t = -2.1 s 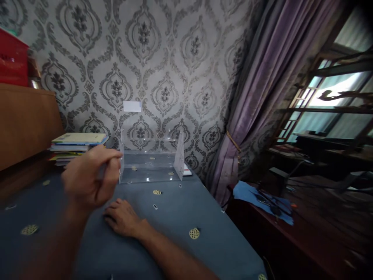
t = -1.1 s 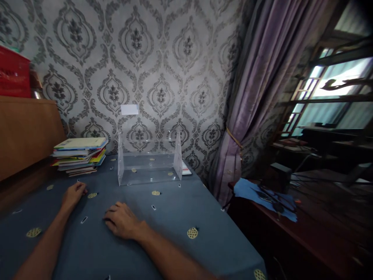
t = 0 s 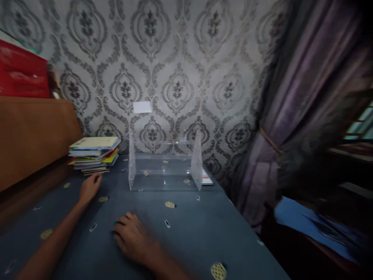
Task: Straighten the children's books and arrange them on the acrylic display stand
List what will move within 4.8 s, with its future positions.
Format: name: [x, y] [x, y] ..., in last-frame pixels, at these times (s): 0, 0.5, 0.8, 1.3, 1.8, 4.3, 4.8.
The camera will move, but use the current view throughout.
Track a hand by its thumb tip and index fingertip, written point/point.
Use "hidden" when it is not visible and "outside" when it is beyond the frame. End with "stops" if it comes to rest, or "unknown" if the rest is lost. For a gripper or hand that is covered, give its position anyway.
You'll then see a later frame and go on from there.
cream and green children's book: [94, 142] [94, 142] [93, 143] [87, 146] [88, 175] [166, 231] [162, 232]
left hand: [100, 176]/[101, 178] [106, 145]/[103, 140] [107, 146]/[103, 145] [92, 153]/[96, 151] [93, 188]/[96, 181] [167, 219]/[170, 208] [165, 217]/[167, 210]
right hand: [112, 237]/[111, 235] [114, 237]/[108, 234] [114, 234]/[108, 232] [115, 233]/[108, 232] [115, 228]/[107, 231] unknown

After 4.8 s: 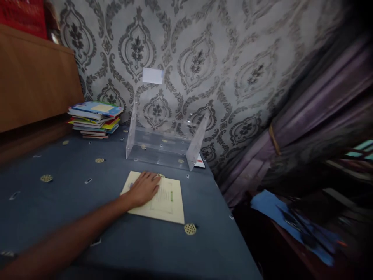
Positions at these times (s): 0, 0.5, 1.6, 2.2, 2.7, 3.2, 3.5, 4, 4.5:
cream and green children's book: [153, 196] [153, 197] [158, 198] [158, 192] [165, 191] [164, 191] [160, 190] [160, 183] [163, 185]
left hand: [158, 185]/[161, 180] [160, 185]/[163, 181] [160, 187]/[165, 180] [165, 181]/[168, 177] [167, 181]/[170, 174] [168, 182]/[171, 176] [149, 175]/[149, 168] [136, 174]/[136, 167] [166, 183]/[165, 172]

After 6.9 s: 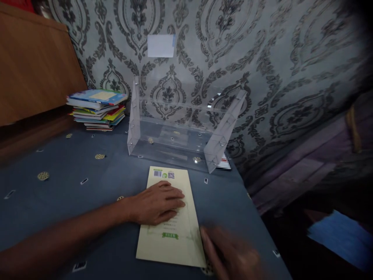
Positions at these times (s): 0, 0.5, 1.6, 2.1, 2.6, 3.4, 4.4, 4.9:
cream and green children's book: [170, 208] [172, 209] [168, 205] [169, 207] [169, 207] [168, 209] [157, 215] [149, 214]
left hand: [177, 213]/[185, 208] [173, 215]/[181, 209] [177, 220]/[188, 205] [182, 261]/[200, 274] [166, 191]/[176, 189] [166, 191]/[176, 190] [172, 197]/[171, 188] [177, 216]/[177, 201]

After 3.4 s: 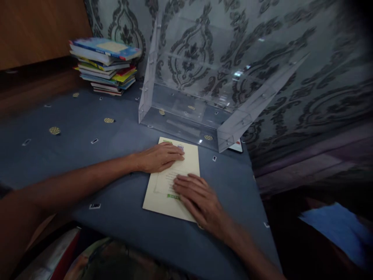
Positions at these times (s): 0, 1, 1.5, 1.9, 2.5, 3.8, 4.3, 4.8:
cream and green children's book: [175, 176] [164, 180] [157, 178] [158, 177] [163, 179] [154, 184] [161, 198] [156, 212]
left hand: [175, 161]/[185, 162] [181, 166]/[180, 159] [183, 183]/[184, 171] [189, 180]/[182, 179] [191, 171]/[182, 178] [170, 153]/[170, 145] [153, 199]/[158, 173] [121, 234]/[154, 224]
right hand: [181, 197]/[169, 187] [210, 151]/[200, 148] [212, 151]/[200, 149] [216, 150]/[202, 148] [217, 150]/[203, 148] [191, 163]/[187, 163] [190, 164]/[186, 166] [183, 169]/[179, 170]

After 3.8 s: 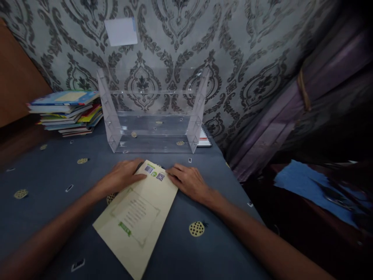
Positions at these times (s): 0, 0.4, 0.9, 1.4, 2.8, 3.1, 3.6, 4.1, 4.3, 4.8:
cream and green children's book: [139, 210] [150, 222] [148, 240] [146, 173] [133, 188] stops
left hand: [145, 173]/[146, 164] [140, 227]/[140, 196] outside/[147, 255] [110, 158]/[123, 153] [137, 159]/[135, 162] [144, 165]/[149, 163] [144, 167]/[151, 162] [156, 186]/[155, 176] [167, 203]/[163, 187] [163, 197]/[162, 189]
right hand: [168, 174]/[167, 175] [168, 175]/[167, 178] [162, 183]/[160, 185] [159, 185]/[164, 197] [169, 174]/[166, 175] [162, 169]/[154, 162] [164, 174]/[155, 169] [174, 189]/[165, 189] [175, 185]/[166, 183] [176, 184]/[167, 181]

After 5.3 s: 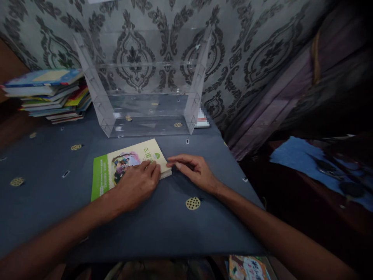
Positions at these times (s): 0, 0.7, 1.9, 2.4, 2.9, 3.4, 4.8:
cream and green children's book: [130, 169] [130, 169] [139, 168] stops
left hand: [154, 175]/[157, 171] [138, 159]/[136, 160] [147, 205]/[150, 181] unknown
right hand: [174, 163]/[166, 160] [168, 179]/[161, 175] [165, 147]/[158, 146] [162, 172]/[152, 173] [152, 203]/[148, 190] [157, 176]/[154, 160] [155, 151]/[153, 138]

